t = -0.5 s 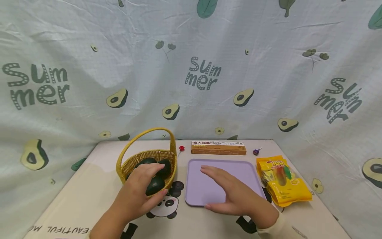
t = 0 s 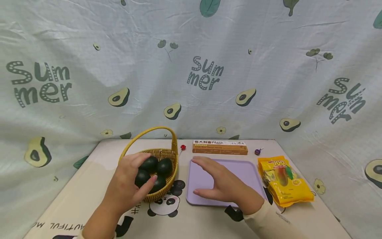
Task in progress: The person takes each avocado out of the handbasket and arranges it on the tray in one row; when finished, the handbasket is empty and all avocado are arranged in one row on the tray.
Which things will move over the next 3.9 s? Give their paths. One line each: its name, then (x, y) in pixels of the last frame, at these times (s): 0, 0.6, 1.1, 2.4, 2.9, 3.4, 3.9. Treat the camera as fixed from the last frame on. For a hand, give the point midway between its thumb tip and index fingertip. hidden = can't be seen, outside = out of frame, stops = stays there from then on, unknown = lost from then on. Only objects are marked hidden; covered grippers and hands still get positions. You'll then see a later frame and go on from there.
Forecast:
left hand: (150, 165) (134, 158) (126, 155) (120, 166) stops
right hand: (190, 176) (181, 169) (172, 162) (161, 154) (157, 155) (154, 158) (152, 165)

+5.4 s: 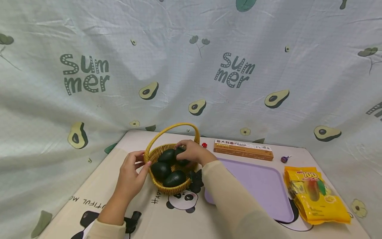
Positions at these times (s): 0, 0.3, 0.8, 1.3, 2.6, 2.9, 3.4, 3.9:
dark green avocado: (182, 156) (183, 151) (189, 151) (196, 155) (213, 171) (214, 175) stops
right hand: (173, 153) (175, 149) (181, 150) (189, 152) (207, 169) (208, 172) (207, 173) (209, 168)

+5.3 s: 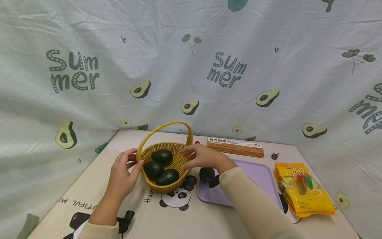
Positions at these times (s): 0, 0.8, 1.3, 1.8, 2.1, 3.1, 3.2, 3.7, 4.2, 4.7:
dark green avocado: (168, 177) (168, 177) (168, 177) (167, 178) (167, 178) (168, 176) (167, 175) (165, 167) (169, 160) (181, 153)
right hand: (178, 161) (167, 165) (162, 169) (161, 174) (160, 175) (159, 172) (158, 172) (157, 166) (159, 158) (172, 152)

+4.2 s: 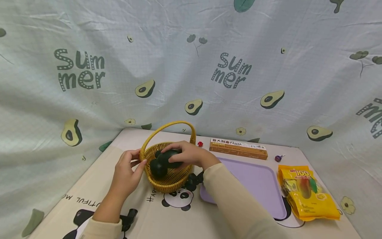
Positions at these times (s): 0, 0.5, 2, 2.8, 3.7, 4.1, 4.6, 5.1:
dark green avocado: (172, 159) (184, 153) (218, 160) (223, 168) (226, 178) stops
right hand: (162, 157) (175, 151) (210, 158) (217, 167) (219, 175) (221, 173) (222, 170) (218, 165)

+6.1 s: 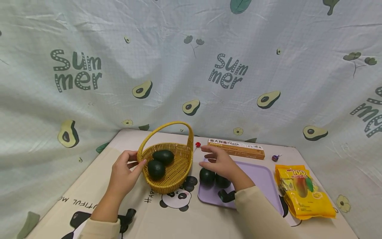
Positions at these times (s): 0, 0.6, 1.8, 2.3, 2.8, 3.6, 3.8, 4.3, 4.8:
dark green avocado: (156, 169) (156, 169) (156, 169) (156, 169) (156, 171) (155, 170) (155, 170) (157, 169) (163, 159)
right hand: (197, 156) (185, 156) (160, 157) (154, 160) (149, 162) (146, 166) (146, 168) (149, 168) (154, 158)

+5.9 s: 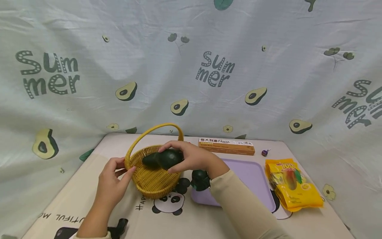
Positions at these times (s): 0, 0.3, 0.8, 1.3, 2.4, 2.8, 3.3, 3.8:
dark green avocado: (170, 159) (175, 155) (193, 155) (216, 160) (233, 177) (232, 178) (232, 179) (230, 183)
right hand: (161, 162) (167, 155) (186, 156) (210, 157) (228, 172) (226, 176) (227, 175) (209, 161)

